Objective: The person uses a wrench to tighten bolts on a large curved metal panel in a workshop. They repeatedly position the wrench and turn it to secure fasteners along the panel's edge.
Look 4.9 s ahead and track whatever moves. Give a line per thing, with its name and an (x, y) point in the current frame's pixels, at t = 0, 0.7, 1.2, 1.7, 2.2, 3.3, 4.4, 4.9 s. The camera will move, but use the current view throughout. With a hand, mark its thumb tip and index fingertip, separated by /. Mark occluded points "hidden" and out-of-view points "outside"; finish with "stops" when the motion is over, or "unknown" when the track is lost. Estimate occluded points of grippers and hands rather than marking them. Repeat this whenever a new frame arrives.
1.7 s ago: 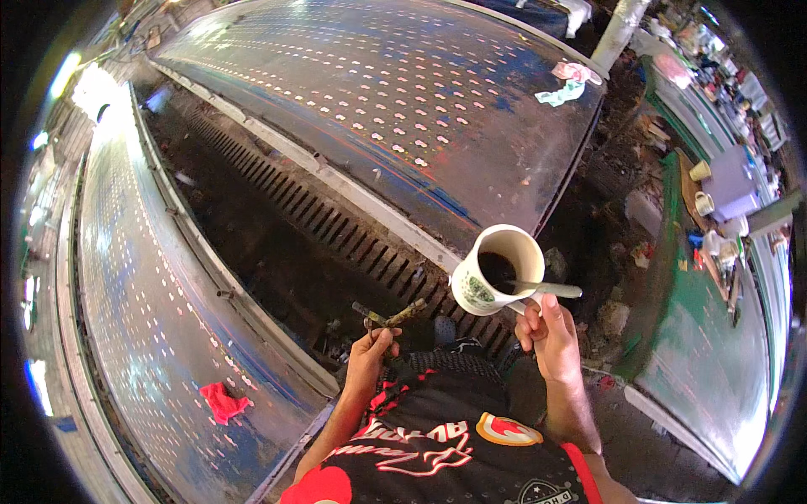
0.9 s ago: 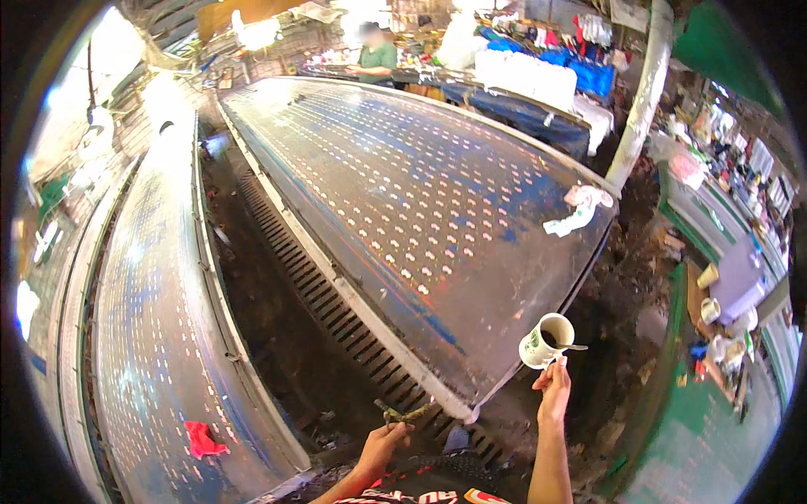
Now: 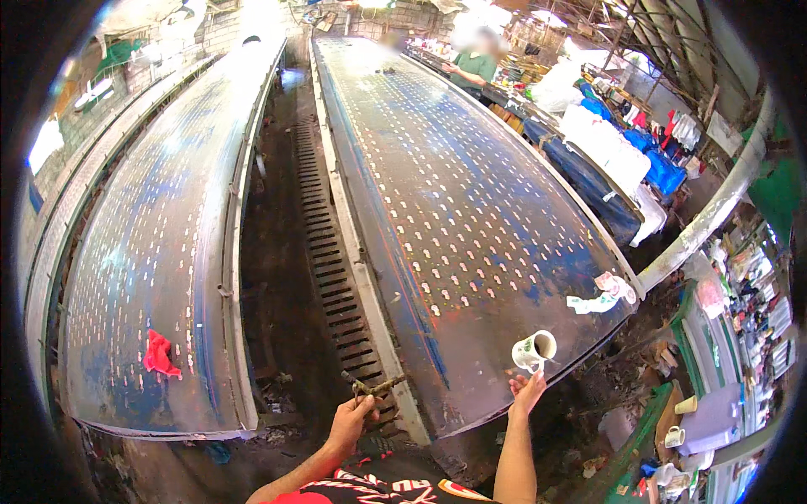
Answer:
white mug with spoon: (533, 350) (533, 349) (536, 386) outside outside hidden hidden hidden
yellowish three-way socket wrench: (371, 389) (323, 383) (405, 414) (379, 462) outside outside (411, 439) (369, 304)
small metal spanner: hidden hidden hidden hidden outside hidden hidden (323, 299)
left hand: (370, 396)/(381, 402) (322, 391)/(333, 398) (398, 420)/(403, 427) (368, 462)/(366, 471) outside outside (395, 429)/(402, 440) (320, 303)/(331, 304)
right hand: (541, 370)/(534, 371) (550, 361)/(538, 360) (536, 403)/(523, 405) outside outside outside (416, 419)/(407, 440) (347, 306)/(352, 301)

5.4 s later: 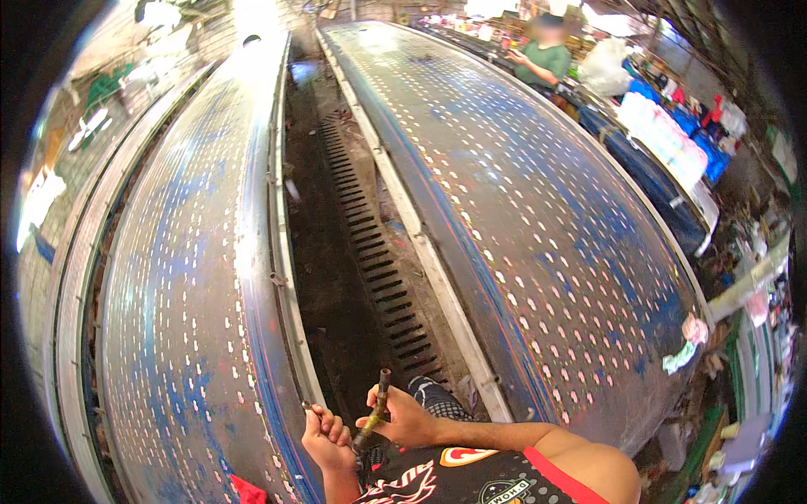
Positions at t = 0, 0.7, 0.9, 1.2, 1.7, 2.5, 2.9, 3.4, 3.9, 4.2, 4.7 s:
yellowish three-way socket wrench: (378, 411) (337, 177) (341, 155) (345, 142) (329, 100) (314, 66) (311, 51) (319, 33) stops
small metal spanner: (308, 407) (293, 201) (305, 176) (306, 133) (306, 97) (300, 68) (297, 54) (303, 42) stops
left hand: (305, 409)/(317, 410) (292, 203)/(300, 207) (302, 178)/(307, 182) (302, 132)/(307, 137) (312, 96)/(311, 100) (305, 67)/(305, 69) (302, 52)/(304, 54) (307, 41)/(308, 43) stops
right hand: (358, 424)/(370, 403) (339, 166)/(331, 192) (344, 151)/(340, 155) (340, 140)/(336, 142) (315, 96)/(315, 108) (308, 66)/(310, 69) (308, 51)/(306, 53) (321, 33)/(318, 34) (318, 34)/(315, 35) (312, 30)/(311, 34) (311, 35)/(309, 37)

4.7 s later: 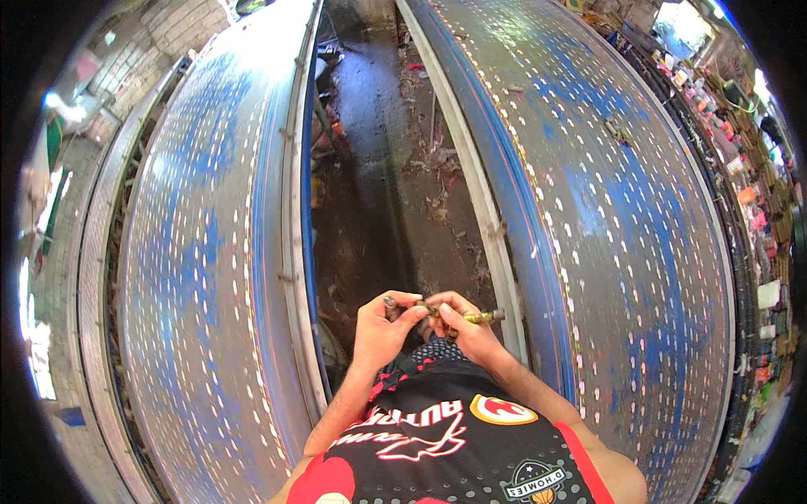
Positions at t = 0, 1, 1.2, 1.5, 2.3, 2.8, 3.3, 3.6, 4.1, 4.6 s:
yellowish three-way socket wrench: (464, 318) (482, 249) (445, 270) (455, 269) (462, 258) (461, 247) (449, 273) (453, 269) (462, 266) (460, 272)
small metal spanner: (390, 305) (514, 200) (502, 208) (503, 218) (498, 236) (493, 243) (489, 244) (489, 245) (492, 243) (494, 248)
left hand: (421, 309)/(417, 300) (503, 210)/(524, 210) (486, 213)/(515, 220) (495, 221)/(522, 231) (498, 231)/(508, 246) (494, 238)/(502, 250) (494, 238)/(500, 251) (494, 236)/(500, 250) (496, 237)/(502, 249) (497, 241)/(503, 256)
right hand: (440, 305)/(428, 305) (491, 238)/(484, 230) (459, 271)/(456, 260) (467, 268)/(463, 259) (470, 250)/(483, 256) (448, 247)/(461, 245) (459, 271)/(459, 270) (464, 267)/(463, 265) (470, 258)/(473, 263) (469, 273)/(467, 270)

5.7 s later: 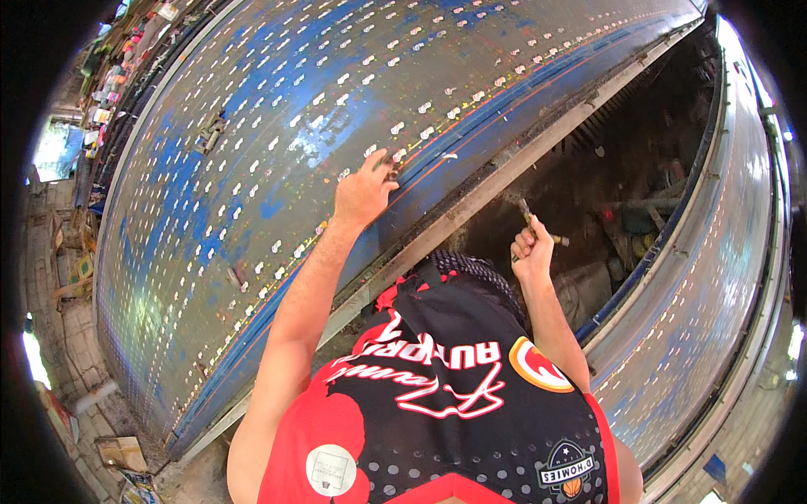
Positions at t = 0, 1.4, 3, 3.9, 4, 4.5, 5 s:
yellowish three-way socket wrench: (536, 229) (591, 136) (624, 138) (644, 87) (643, 88) (637, 90) (644, 87)
small metal spanner: (392, 174) (574, 116) (523, 65) (633, 58) stops
small bolted metal clamp: (590, 101) (590, 101) (519, 48) stops
left hand: (394, 184)/(391, 169) (583, 118)/(578, 107) (527, 62)/(524, 56) (635, 59)/(634, 52) stops
right hand: (535, 216)/(531, 222) (587, 125)/(595, 138) (615, 131)/(611, 133) (640, 82)/(640, 84) (638, 82)/(640, 86) (633, 84)/(637, 89) (646, 92)/(640, 84)

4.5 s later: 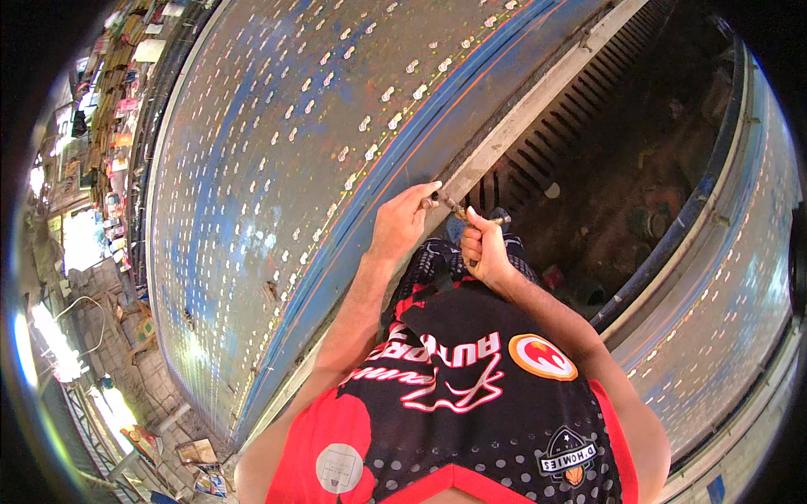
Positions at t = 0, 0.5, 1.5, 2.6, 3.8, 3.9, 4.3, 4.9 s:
yellowish three-way socket wrench: (474, 222) (484, 219) (513, 227) (613, 83) (596, 84) (595, 84) (599, 87) (615, 69)
small metal spanner: (427, 203) (441, 193) (367, 145) (566, 42) (571, 43) (573, 46) (582, 49) (582, 30)
small bolted metal clamp: (439, 198) (444, 193) (362, 126) (341, 142) stops
small bolted metal clamp: (585, 44) (585, 44) (585, 44) (585, 44) (584, 38) (583, 38) (588, 36) (594, 10)
left hand: (424, 204)/(437, 183) (436, 196)/(445, 180) (358, 143)/(359, 128) (573, 47)/(563, 29) (573, 44)/(575, 35) (570, 45)/(574, 36) (576, 50)/(581, 41) (584, 26)/(584, 16)
right hand: (471, 208)/(475, 221) (485, 228)/(472, 218) (500, 229)/(520, 205) (603, 74)/(601, 75) (601, 104)/(601, 99) (601, 103)/(602, 99) (609, 105)/(608, 105) (626, 87)/(624, 84)

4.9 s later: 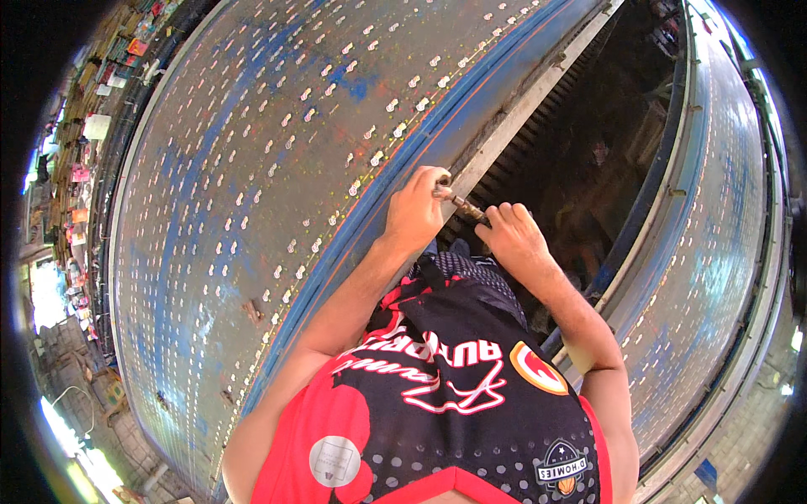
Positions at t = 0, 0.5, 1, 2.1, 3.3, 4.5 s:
yellowish three-way socket wrench: (482, 217) (517, 196) (528, 189) (567, 101) (568, 106) (579, 106)
small metal spanner: (440, 193) (333, 191) (336, 198) (533, 56) (536, 67) (546, 59)
small bolted metal clamp: (444, 184) (338, 179) (321, 180) (331, 172) stops
left hand: (443, 186)/(445, 172) (342, 180)/(339, 174) (353, 191)/(345, 187) (543, 57)/(539, 51) (537, 70)/(543, 61) (550, 63)/(549, 58)
right hand: (491, 237)/(490, 234) (494, 179)/(498, 172) (524, 171)/(507, 177) (562, 91)/(555, 93) (558, 92)/(554, 89) (566, 103)/(568, 85)

